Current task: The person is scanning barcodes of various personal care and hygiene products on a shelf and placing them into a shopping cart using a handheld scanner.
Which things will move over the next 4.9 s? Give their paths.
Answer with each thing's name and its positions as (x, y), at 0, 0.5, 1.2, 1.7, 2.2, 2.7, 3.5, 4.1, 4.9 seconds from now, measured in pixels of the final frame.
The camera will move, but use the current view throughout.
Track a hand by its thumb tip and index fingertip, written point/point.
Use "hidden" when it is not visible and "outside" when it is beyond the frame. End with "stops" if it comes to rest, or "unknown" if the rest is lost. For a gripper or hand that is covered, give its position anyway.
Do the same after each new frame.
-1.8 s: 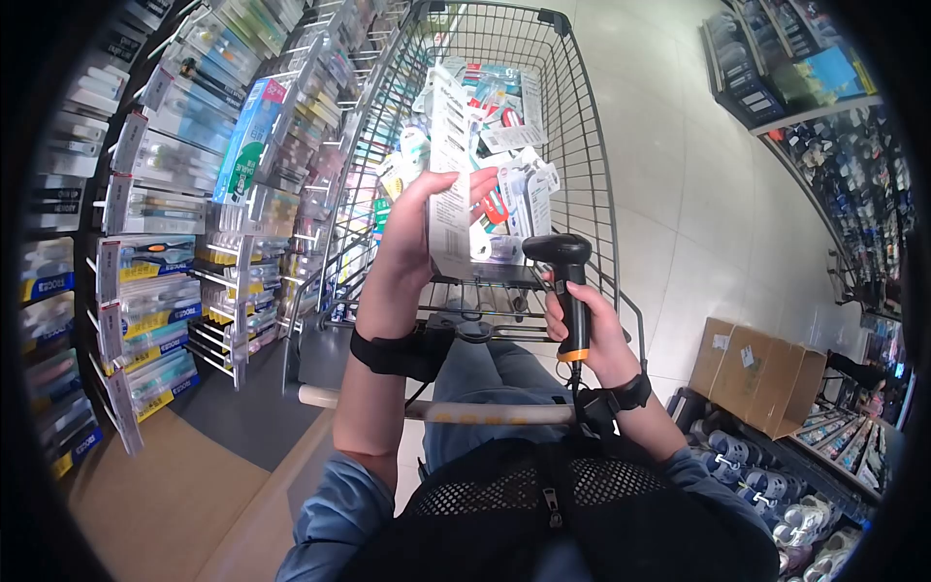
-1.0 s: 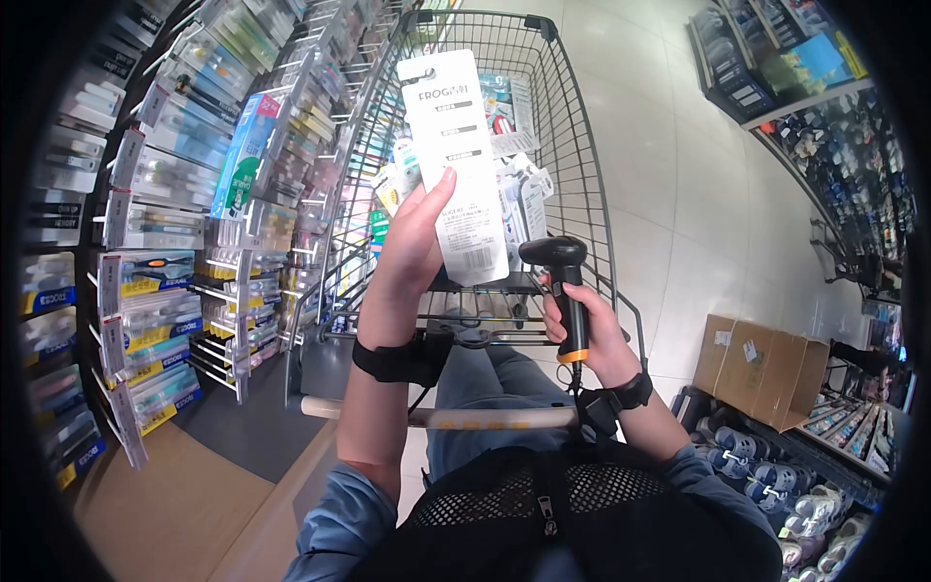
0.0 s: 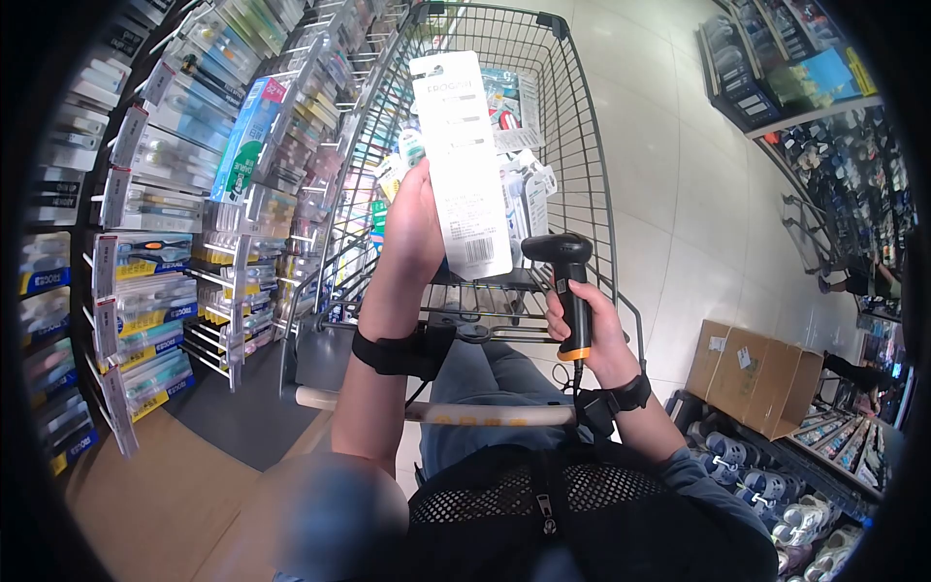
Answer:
black handheld barcode scanner: (567, 282) (563, 281) (567, 283) (564, 300) (563, 315) (565, 314) (561, 296) (561, 292) (580, 287)
white FROG toothbrush pack: (461, 166) (456, 162) (451, 160) (455, 162) (456, 160) (455, 159) (457, 159) (465, 181) (472, 99)
left hand: (432, 158)/(477, 145) (427, 155)/(471, 142) (421, 156)/(463, 144) (426, 157)/(467, 145) (424, 157)/(463, 143) (422, 159)/(461, 144) (422, 158)/(462, 146) (464, 215)/(456, 157) (390, 319)/(409, 278)
right hand: (574, 280)/(552, 281) (574, 279)/(544, 279) (589, 287)/(548, 277) (591, 326)/(539, 300) (607, 357)/(537, 322) (611, 361)/(537, 326) (590, 319)/(539, 294) (570, 281)/(547, 288) (587, 277)/(574, 287)

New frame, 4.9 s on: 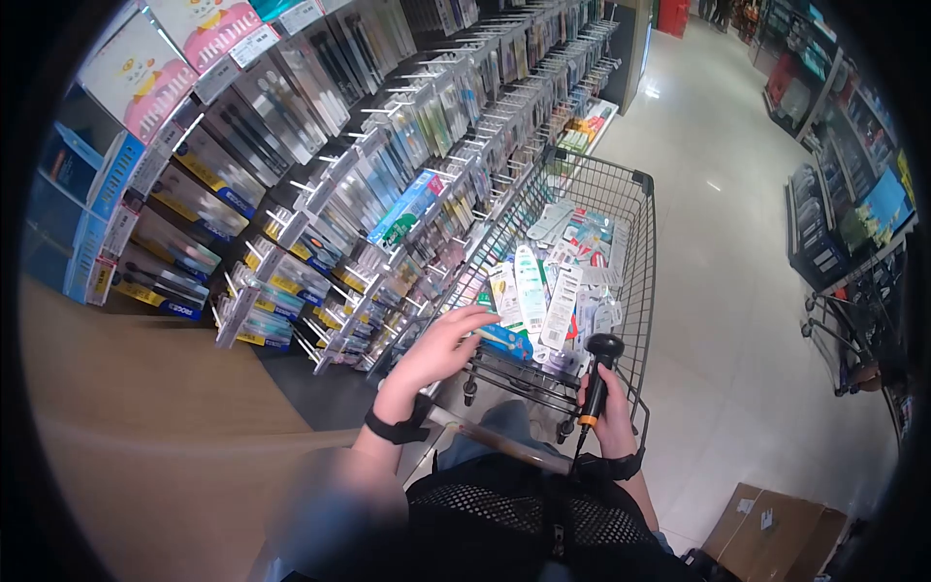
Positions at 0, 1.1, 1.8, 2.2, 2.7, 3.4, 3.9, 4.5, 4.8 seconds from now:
black handheld barcode scanner: (598, 371) (613, 280) (614, 266) (619, 264) (622, 260) (626, 253) stops
white twin pack of red and blue toothbrushes: (259, 134) (259, 134) (259, 134) (335, 59) (353, 53) (470, 80) (575, 171) (566, 180) (569, 187)
wire shopping cart: (556, 291) (548, 204) (553, 201) (559, 203) (563, 202) (570, 206) (573, 214) (569, 222) (564, 233)
left hand: (476, 339)/(494, 320) (449, 221)/(453, 217) (324, 84)/(296, 77) (321, 75)/(300, 75) (325, 67)/(327, 68) (454, 92)/(462, 89) (571, 171)/(576, 166) (563, 181)/(566, 175) (566, 192)/(568, 180)
right hand: (603, 364)/(595, 372) (611, 269)/(612, 280) (613, 253)/(611, 264) (618, 252)/(615, 262) (622, 249)/(619, 259) stops

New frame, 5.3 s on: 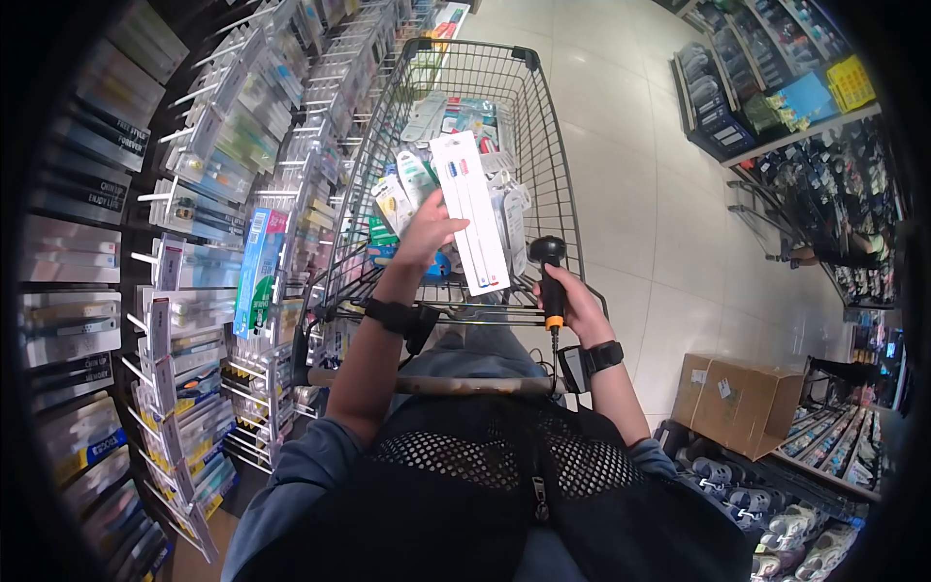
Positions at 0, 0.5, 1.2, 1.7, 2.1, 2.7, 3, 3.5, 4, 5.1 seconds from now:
white twin pack of red and blue toothbrushes: (470, 214) (466, 213) (462, 212) (459, 217) (456, 224) (452, 226) (453, 220) (471, 222) (479, 218) (495, 211)
left hand: (465, 221)/(461, 189) (464, 224)/(459, 199) (460, 218)/(458, 203) (452, 212)/(451, 200) (448, 212)/(444, 200) (457, 190)/(478, 205) (459, 212)/(472, 210) (451, 198)/(485, 206) (454, 196)/(486, 209) (496, 226)/(502, 212)

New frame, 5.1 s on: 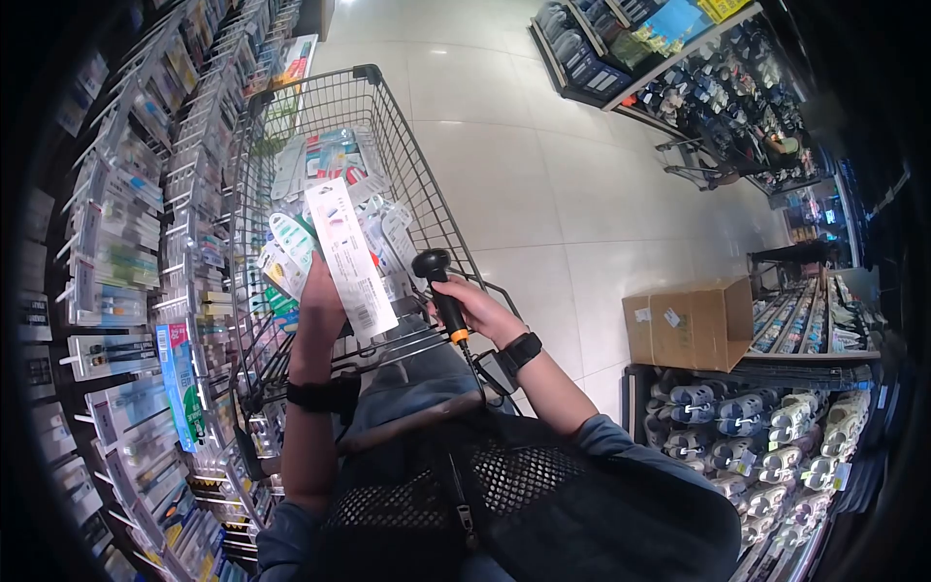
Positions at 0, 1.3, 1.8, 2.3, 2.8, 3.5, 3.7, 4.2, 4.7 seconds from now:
white twin pack of red and blue toothbrushes: (351, 259) (332, 255) (296, 255) (290, 267) (299, 270) (313, 268) stops
left hand: (355, 275)/(358, 256) (310, 252)/(337, 237) (323, 271)/(319, 243) (322, 271)/(326, 246) (330, 268)/(331, 244) (340, 263)/(345, 246) (339, 266)/(344, 249) (345, 270)/(349, 252) (343, 262)/(352, 247)
right hand: (436, 282)/(434, 287) (439, 282)/(427, 281) (438, 280)/(429, 286) (440, 280)/(425, 280) (463, 283)/(421, 278) (465, 285)/(419, 282) (456, 295)/(408, 291) stops

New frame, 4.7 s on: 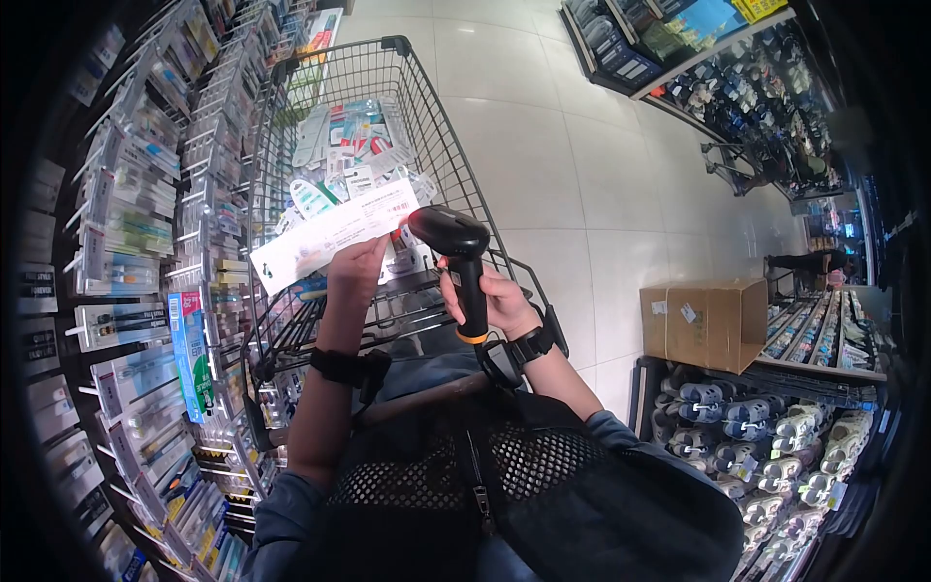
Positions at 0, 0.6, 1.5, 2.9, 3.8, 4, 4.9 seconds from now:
black handheld barcode scanner: (461, 262) (457, 262) (451, 193) (455, 86) (450, 77) (453, 76) (462, 70)
cream twin toothbrush blister pack: hidden hidden hidden hidden outside outside (395, 17)
wire shopping cart: (358, 199) (358, 199) (358, 199) (358, 68) (399, 47) (401, 49) (407, 46)
left hand: (368, 233)/(378, 218) (380, 258)/(380, 258) (228, 269)/(233, 261) unknown
right hand: (486, 277)/(438, 263) (474, 268)/(441, 259) (465, 194)/(437, 193) (463, 80)/(444, 86) (459, 71)/(439, 75) (460, 71)/(440, 75) (469, 66)/(451, 69)

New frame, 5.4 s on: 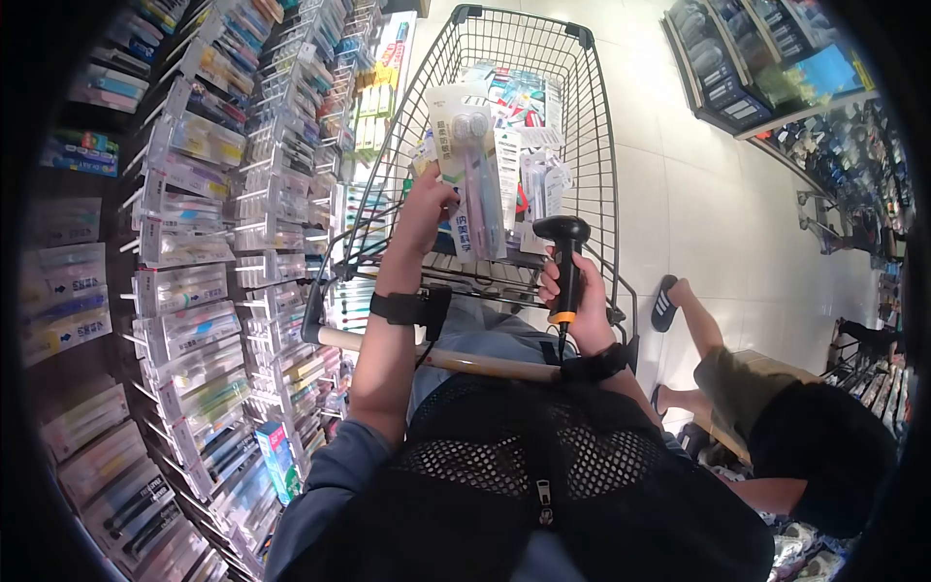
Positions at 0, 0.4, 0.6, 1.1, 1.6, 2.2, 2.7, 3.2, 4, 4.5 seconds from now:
black handheld barcode scanner: (563, 259) (561, 260) (559, 261) (559, 261) (561, 261) (558, 261) (552, 262) (537, 276) (523, 293) (525, 296)
cream twin toothbrush blister pack: (467, 172) (464, 188) (448, 187) (449, 174) (464, 169) (463, 169) (455, 168) stops
left hand: (452, 193)/(463, 165) (453, 188)/(455, 166) (444, 164)/(441, 153) (423, 153)/(465, 145) (431, 157)/(475, 151) (425, 157)/(466, 148) (423, 163)/(459, 148) (427, 163)/(458, 150) (421, 159)/(453, 145) (420, 160)/(451, 147)
right hand: (575, 255)/(549, 250) (573, 254)/(549, 251) (570, 254)/(548, 252) (571, 254)/(549, 253) (571, 254)/(546, 253) (573, 260)/(544, 249) (570, 286)/(535, 257) (563, 329)/(519, 282) (554, 357)/(505, 315) (560, 359)/(521, 343)

